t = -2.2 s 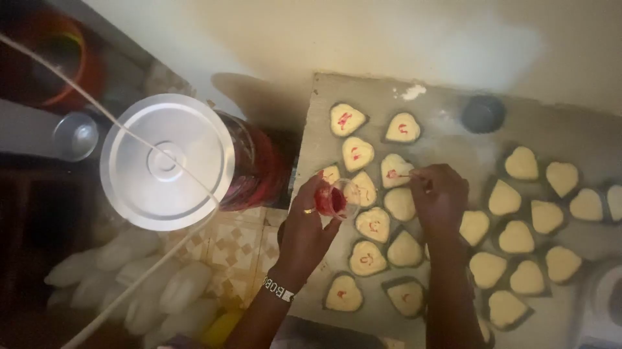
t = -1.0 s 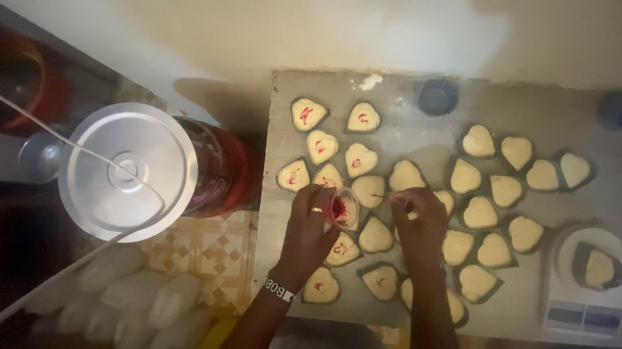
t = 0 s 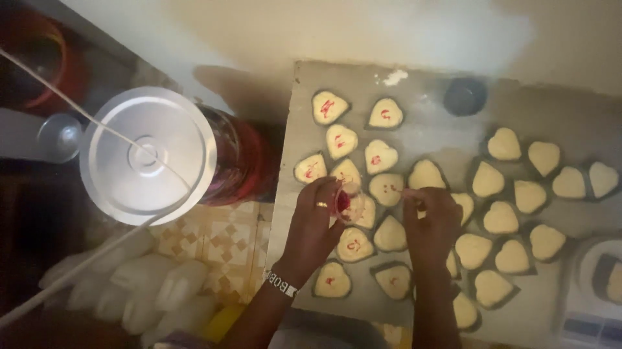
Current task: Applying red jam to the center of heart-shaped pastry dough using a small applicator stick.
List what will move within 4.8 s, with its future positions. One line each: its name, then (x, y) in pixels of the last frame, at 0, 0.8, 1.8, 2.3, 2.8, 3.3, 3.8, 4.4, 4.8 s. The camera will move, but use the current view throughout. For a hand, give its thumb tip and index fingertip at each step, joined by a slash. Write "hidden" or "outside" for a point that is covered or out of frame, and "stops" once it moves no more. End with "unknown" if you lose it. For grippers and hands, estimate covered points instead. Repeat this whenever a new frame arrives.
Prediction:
small clear cup of red jam: (347, 203) (343, 203) (360, 211) (391, 237) (358, 227) (356, 230) (359, 233) (357, 230) (353, 232)
thin applicator stick: (400, 192) (394, 188) (401, 223) (405, 244) (401, 246) (410, 239) (435, 234) (399, 236) (397, 238)
left hand: (342, 219)/(339, 182) (342, 217)/(334, 183) (354, 225)/(353, 191) (384, 241)/(392, 217) (348, 242)/(352, 206) (349, 241)/(352, 210) (351, 247)/(354, 213) (350, 244)/(353, 210) (346, 245)/(349, 212)
right hand: (409, 193)/(406, 194) (398, 190)/(400, 194) (418, 216)/(423, 225) (425, 251)/(424, 252) (412, 247)/(412, 250) (425, 245)/(426, 245) (453, 237)/(449, 238) (412, 239)/(411, 242) (410, 245)/(410, 247)

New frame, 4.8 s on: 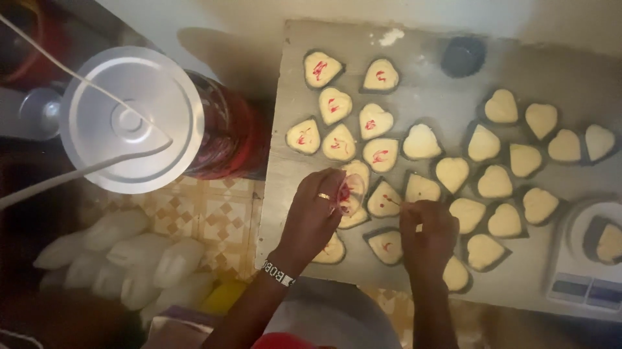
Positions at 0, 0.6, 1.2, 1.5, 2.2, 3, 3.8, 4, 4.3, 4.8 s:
small clear cup of red jam: (348, 193) (348, 194) (349, 191) (352, 191) (356, 194) (379, 201) (407, 209) (394, 200) (385, 201) (384, 201)
thin applicator stick: (393, 201) (390, 207) (393, 210) (402, 209) (439, 206) (441, 211) (452, 220) (436, 195) (438, 190) (429, 202)
left hand: (340, 207)/(343, 173) (340, 206)/(341, 173) (340, 207)/(343, 170) (348, 205)/(350, 171) (348, 206)/(352, 173) (379, 205)/(373, 178) (383, 221)/(406, 193) (380, 212)/(392, 180) (374, 212)/(382, 181) (379, 210)/(385, 180)
right hand: (406, 207)/(406, 210) (396, 214)/(393, 215) (403, 213)/(403, 215) (406, 212)/(410, 214) (452, 208)/(454, 214) (454, 212)/(452, 217) (471, 230)/(470, 231) (448, 199)/(453, 205) (448, 193)/(448, 196) (438, 206)/(437, 207)

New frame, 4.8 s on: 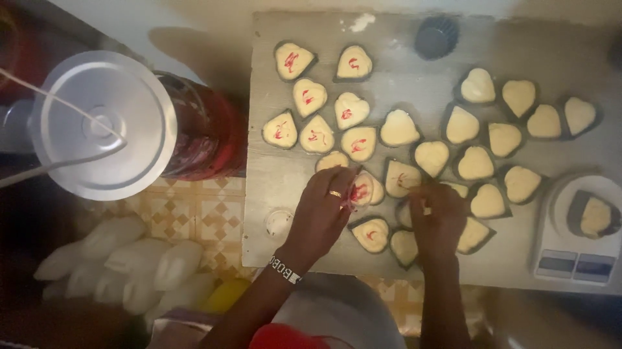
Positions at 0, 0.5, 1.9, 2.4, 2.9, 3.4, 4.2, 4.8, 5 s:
small clear cup of red jam: (358, 190) (362, 190) (407, 215) (383, 206) (384, 208) (382, 209) (387, 207) (395, 212) (404, 223)
thin applicator stick: (407, 188) (412, 190) (445, 227) (428, 223) (431, 222) (423, 222) (428, 222) (437, 230) (437, 247)
left hand: (353, 200)/(357, 169) (351, 202)/(358, 171) (390, 216)/(405, 194) (373, 217)/(382, 189) (373, 217)/(382, 189) (371, 220)/(380, 192) (375, 216)/(384, 189) (384, 217)/(391, 192) (393, 219)/(404, 209)
right hand: (417, 192)/(415, 193) (422, 192)/(422, 199) (466, 240)/(464, 242) (444, 229)/(447, 231) (441, 228)/(444, 229) (429, 219)/(429, 223) (445, 227)/(446, 227) (456, 232)/(457, 234) (451, 251)/(452, 255)

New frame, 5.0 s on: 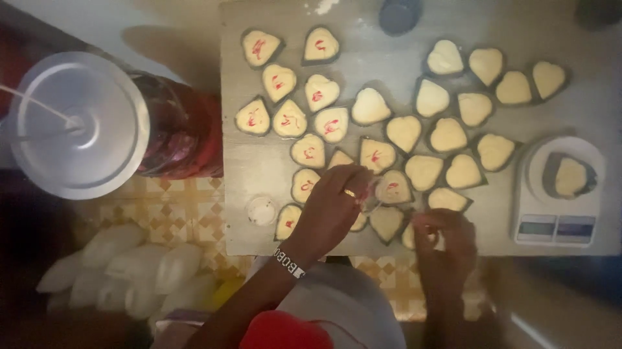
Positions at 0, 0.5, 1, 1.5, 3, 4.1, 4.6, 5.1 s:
small clear cup of red jam: (369, 193) (386, 215) (367, 199) (362, 201) (362, 201) (406, 228) (400, 227) (393, 223)
thin applicator stick: (406, 215) (399, 222) (395, 228) (396, 234) (390, 236) (415, 241) (439, 251) (427, 244)
left hand: (357, 190)/(370, 180) (375, 211)/(397, 191) (357, 203)/(364, 189) (349, 206)/(361, 184) (356, 203)/(360, 182) (391, 232)/(410, 222) (385, 232)/(404, 215) (379, 220)/(391, 205)
right hand: (420, 219)/(419, 221) (418, 232)/(419, 232) (403, 230)/(407, 234) (405, 242)/(404, 244) (398, 243)/(394, 244) (426, 246)/(426, 250) (455, 262)/(457, 264) (439, 249)/(442, 251)

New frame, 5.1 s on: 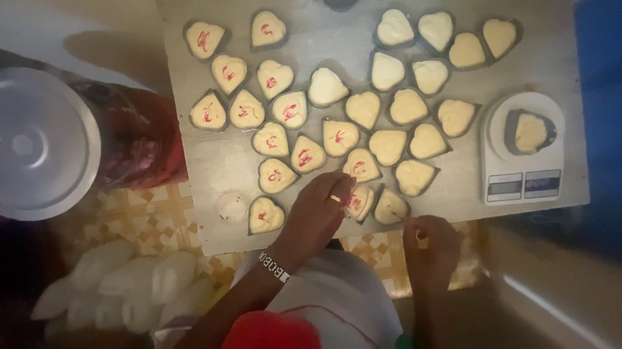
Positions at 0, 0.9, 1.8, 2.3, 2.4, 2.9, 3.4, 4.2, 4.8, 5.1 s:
small clear cup of red jam: (356, 198) (355, 196) (356, 201) (358, 198) (366, 201) (435, 226) (432, 221) (367, 207) (376, 221) (373, 224)
thin applicator stick: (398, 215) (402, 209) (390, 220) (397, 217) (400, 220) (445, 226) (454, 225) (433, 182) (428, 178) (432, 188)
left hand: (343, 197)/(352, 180) (340, 194)/(352, 183) (349, 184)/(356, 186) (345, 203)/(359, 184) (355, 199)/(349, 209) (432, 224)/(445, 200) (431, 205)/(422, 191) (363, 220)/(356, 185) (380, 230)/(365, 208) (377, 230)/(360, 209)
right hand: (409, 219)/(413, 221) (415, 214)/(414, 217) (395, 224)/(395, 227) (404, 220)/(405, 220) (410, 227)/(410, 228) (466, 231)/(461, 235) (481, 234)/(474, 233) (445, 182)/(447, 184) (436, 179)/(437, 178) (439, 187)/(441, 186)

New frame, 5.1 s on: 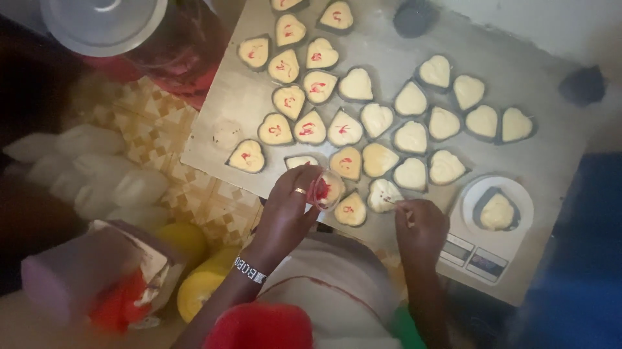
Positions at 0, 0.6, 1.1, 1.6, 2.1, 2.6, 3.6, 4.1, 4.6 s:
small clear cup of red jam: (326, 189) (324, 181) (335, 174) (335, 168) (334, 169) (364, 175) (343, 169) (336, 166) (325, 162)
thin applicator stick: (392, 203) (393, 197) (389, 199) (386, 202) (393, 194) (391, 183) (384, 159) (389, 157) (389, 155)
left hand: (327, 199)/(322, 169) (321, 189)/(318, 156) (327, 185)/(329, 151) (328, 180)/(328, 150) (329, 179)/(329, 149) (363, 165)/(367, 155) (332, 178)/(337, 152) (325, 179)/(328, 150) (315, 173)/(314, 146)
right hand: (397, 205)/(399, 205) (403, 202)/(403, 201) (396, 207)/(398, 206) (391, 204)/(392, 203) (400, 199)/(401, 198) (404, 193)/(406, 188) (395, 160)/(394, 159) stops

